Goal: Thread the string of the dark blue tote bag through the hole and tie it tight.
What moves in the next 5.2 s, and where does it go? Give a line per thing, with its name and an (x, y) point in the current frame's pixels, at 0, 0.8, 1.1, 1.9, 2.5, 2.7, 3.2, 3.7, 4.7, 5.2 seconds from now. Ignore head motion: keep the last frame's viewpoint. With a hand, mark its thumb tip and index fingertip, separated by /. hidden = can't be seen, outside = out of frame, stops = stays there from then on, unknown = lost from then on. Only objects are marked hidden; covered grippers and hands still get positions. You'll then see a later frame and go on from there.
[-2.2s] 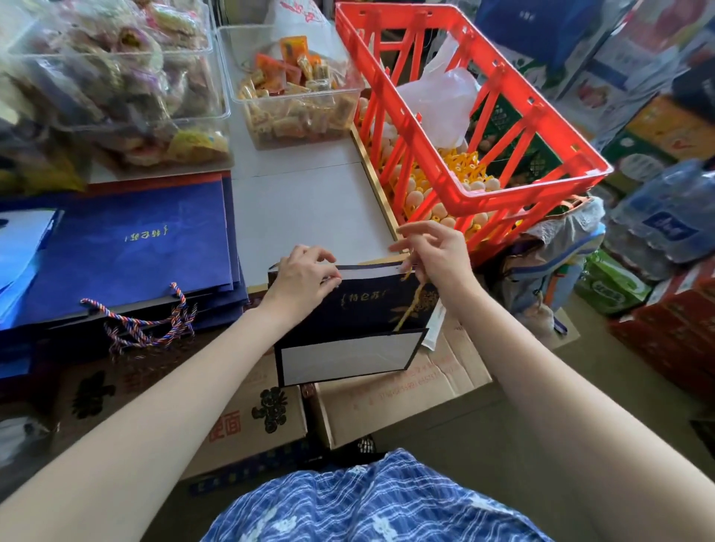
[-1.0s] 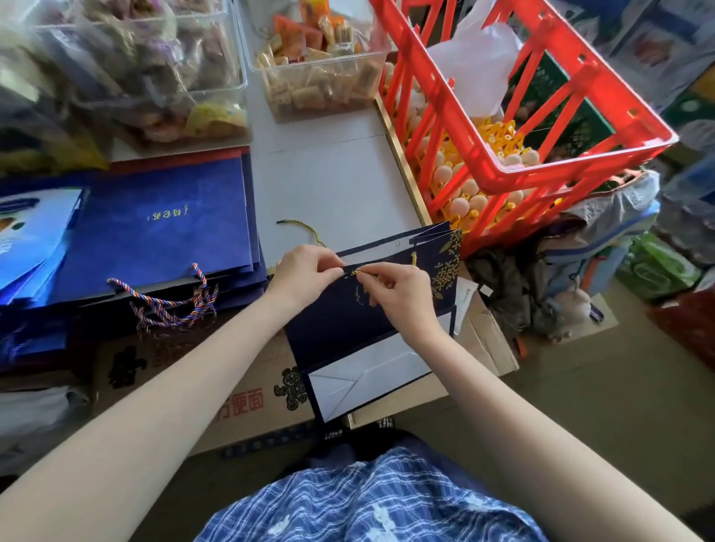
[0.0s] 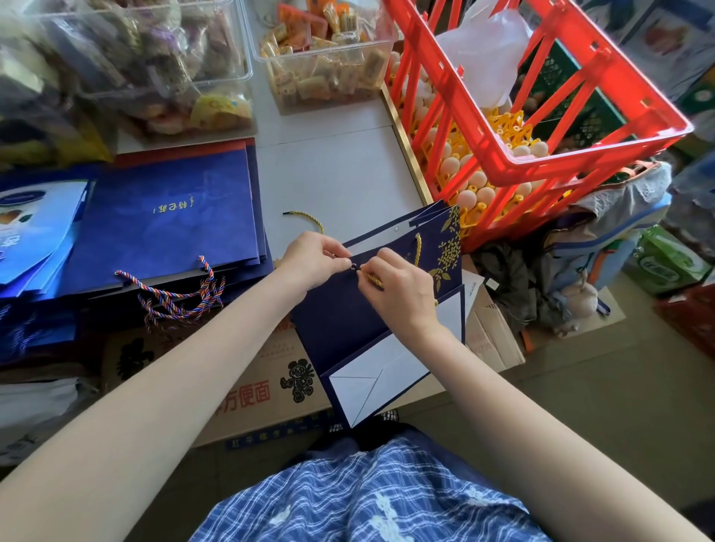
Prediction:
dark blue Milk Deluxe tote bag: (378, 318) (382, 280) (387, 284) (381, 293) (399, 288) (436, 300) (419, 314) (378, 289) (359, 295) (354, 296)
gold handle cord: (385, 279) (378, 320) (383, 319) (392, 329) (399, 328) (419, 286) hidden hidden hidden hidden
gold handle cord: (307, 217) (305, 215) (307, 215) (391, 212) (382, 251) (409, 208) (491, 233) (446, 303) (392, 301) (403, 239)
left hand: (351, 257)/(352, 253) (367, 261)/(364, 258) (366, 240)/(365, 227) (346, 255)/(342, 257) (363, 257)/(350, 249) (417, 250)/(417, 237) (451, 304)/(445, 271) (353, 266)/(351, 248) (342, 257)/(337, 252) (347, 248)/(342, 268)
right hand: (363, 266)/(365, 276) (381, 283)/(378, 284) (388, 285)/(386, 286) (411, 195)/(422, 192) (436, 263)/(437, 263) (454, 248)/(457, 258) (432, 264)/(445, 268) (467, 228)/(456, 216) (363, 267)/(362, 270) (357, 276)/(369, 261)

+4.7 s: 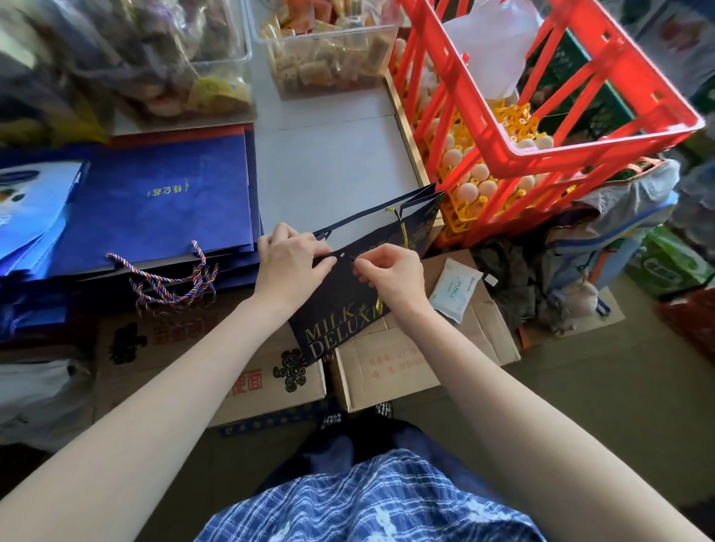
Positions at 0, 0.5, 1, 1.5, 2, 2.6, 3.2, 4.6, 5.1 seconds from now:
dark blue Milk Deluxe tote bag: (352, 285) (347, 286) (363, 290) (388, 294) (373, 298) (377, 299) (377, 303) (378, 299) (383, 294)
gold handle cord: (385, 293) (399, 229) (373, 307) (370, 317) (364, 312) (371, 314) (371, 314) (369, 307) (376, 303)
left hand: (335, 246)/(331, 241) (341, 237)/(335, 258) (360, 262)/(349, 263) (361, 245)/(360, 247) (335, 247)/(342, 271) (347, 261)/(343, 259) (343, 262)/(341, 257) (343, 253)/(344, 249) (352, 254)/(348, 266)
right hand: (357, 257)/(356, 260) (351, 266)/(363, 251) (354, 292)/(375, 286) (364, 270)/(361, 264) (342, 252)/(342, 251) (352, 253)/(350, 251) (352, 261)/(351, 259) (337, 261)/(338, 248) (349, 252)/(354, 240)

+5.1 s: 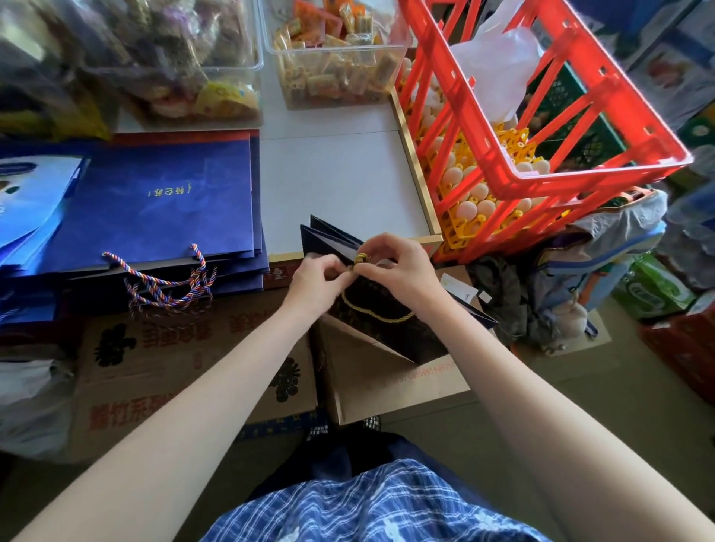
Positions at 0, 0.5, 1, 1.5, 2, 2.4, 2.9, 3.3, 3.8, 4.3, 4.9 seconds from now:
dark blue Milk Deluxe tote bag: (385, 307) (387, 301) (391, 301) (375, 301) (382, 295) (381, 278) (396, 287) (394, 285) stops
gold handle cord: hidden hidden hidden hidden hidden (365, 219) (367, 237) (365, 238) (372, 230) (372, 244) (373, 239)
gold handle cord: (378, 316) (337, 310) (363, 323) (351, 339) (357, 328) (352, 320) (368, 314) stops
left hand: (356, 266)/(351, 277) (318, 275)/(300, 289) (340, 248)/(342, 251) (328, 266)/(345, 245) (344, 244)/(344, 262) (345, 225)/(338, 248) (360, 246)/(356, 244) (354, 252)/(353, 251) (367, 247)/(365, 246) (370, 241)/(370, 244) (347, 209)/(347, 216)
right hand: (354, 263)/(359, 252) (359, 271)/(363, 253) (382, 255)/(372, 224) (370, 242)/(369, 239) (360, 237)/(374, 237) (355, 245)/(361, 247) (368, 241)/(369, 238) (372, 248)/(367, 245) (374, 246)/(367, 246) (365, 251)/(369, 244) (374, 251)/(377, 233)

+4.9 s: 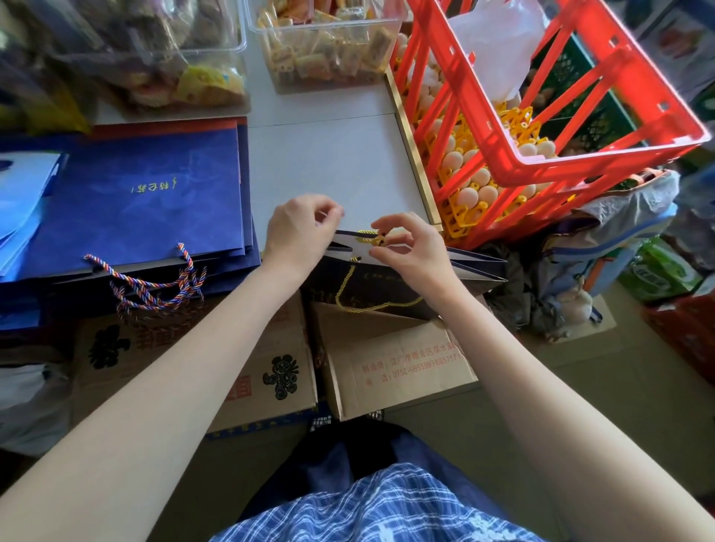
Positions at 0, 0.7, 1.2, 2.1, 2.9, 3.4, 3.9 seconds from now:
dark blue Milk Deluxe tote bag: (389, 279) (392, 272) (403, 267) (401, 267) (399, 268) (397, 267) (393, 265)
gold handle cord: (366, 234) (354, 202) (389, 222) (422, 230) (417, 233) (418, 227) (427, 221)
gold handle cord: (366, 308) (364, 317) (376, 319) (395, 285) (401, 287) (398, 283) (392, 292)
left hand: (337, 202)/(339, 209) (310, 186)/(325, 204) (370, 185)/(365, 175) (419, 233)/(414, 227) (416, 234)/(419, 224) (413, 225)/(407, 221) (424, 222)/(421, 221)
right hand: (368, 247)/(371, 227) (428, 260)/(420, 249) (435, 236)/(440, 240) (430, 228)/(428, 221) (426, 229)/(432, 222) (431, 229)/(422, 226) (422, 234)/(428, 217)

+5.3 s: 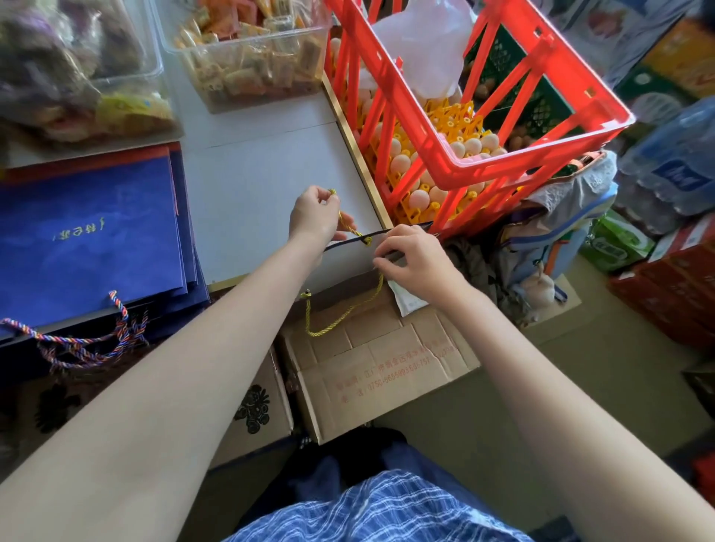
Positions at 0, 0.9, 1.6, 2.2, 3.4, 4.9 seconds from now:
dark blue Milk Deluxe tote bag: (349, 270) (347, 280) (351, 284) (354, 286) (330, 262) (332, 312)
gold handle cord: (342, 215) hidden hidden hidden (324, 210) (347, 210)
gold handle cord: (335, 324) (358, 332) (360, 308) (355, 307) (366, 269) (353, 213)
left hand: (330, 192)/(334, 195) (379, 235)/(382, 258) (365, 243)/(361, 236) (370, 240)/(363, 234) (379, 281)/(384, 291) (318, 248)/(297, 218)
right hand: (376, 255)/(374, 252) (379, 224)/(379, 223) (379, 229)/(376, 224) (381, 235)/(376, 229) (382, 238)/(371, 206) (351, 217)/(359, 193)

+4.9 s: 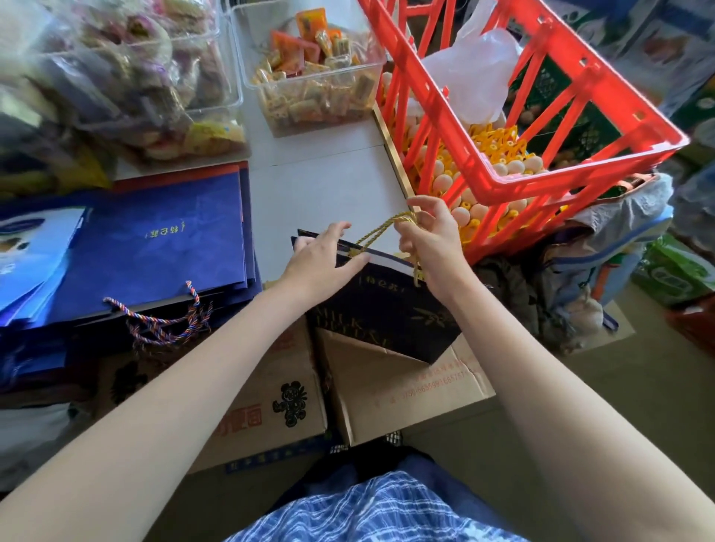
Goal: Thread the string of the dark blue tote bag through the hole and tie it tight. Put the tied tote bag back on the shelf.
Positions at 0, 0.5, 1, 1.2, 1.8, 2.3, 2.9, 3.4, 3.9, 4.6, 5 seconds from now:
dark blue Milk Deluxe tote bag: (378, 302) (401, 310) (394, 310) (411, 308) (363, 203) (346, 235) (344, 214) (339, 217) (329, 217) stops
gold handle cord: (393, 218) (381, 234) (404, 253) (423, 227) (381, 298) hidden hidden hidden hidden hidden hidden
gold handle cord: (399, 221) (386, 237) (409, 258) (424, 231) (371, 301) (372, 316) (368, 290) (384, 282) stops
stack of light blue gift bags: (30, 257) (30, 257) (30, 257) (30, 257) (30, 257) (30, 257) (30, 257) (30, 257) outside outside outside
left hand: (365, 250)/(348, 225) (357, 263)/(362, 256) (362, 255)/(370, 257) (359, 230)/(371, 214) (325, 255)/(305, 248) (324, 292)/(285, 279) (333, 300)/(327, 264) (118, 338)/(144, 309) outside outside outside
right hand: (396, 224)/(405, 204) (383, 216)/(381, 236) (410, 281)/(416, 239) (429, 250)/(454, 261) (391, 262)/(397, 269) (397, 276)/(430, 253) (399, 258)/(422, 242) (247, 283)/(262, 264) outside/(36, 318) outside/(28, 308) outside

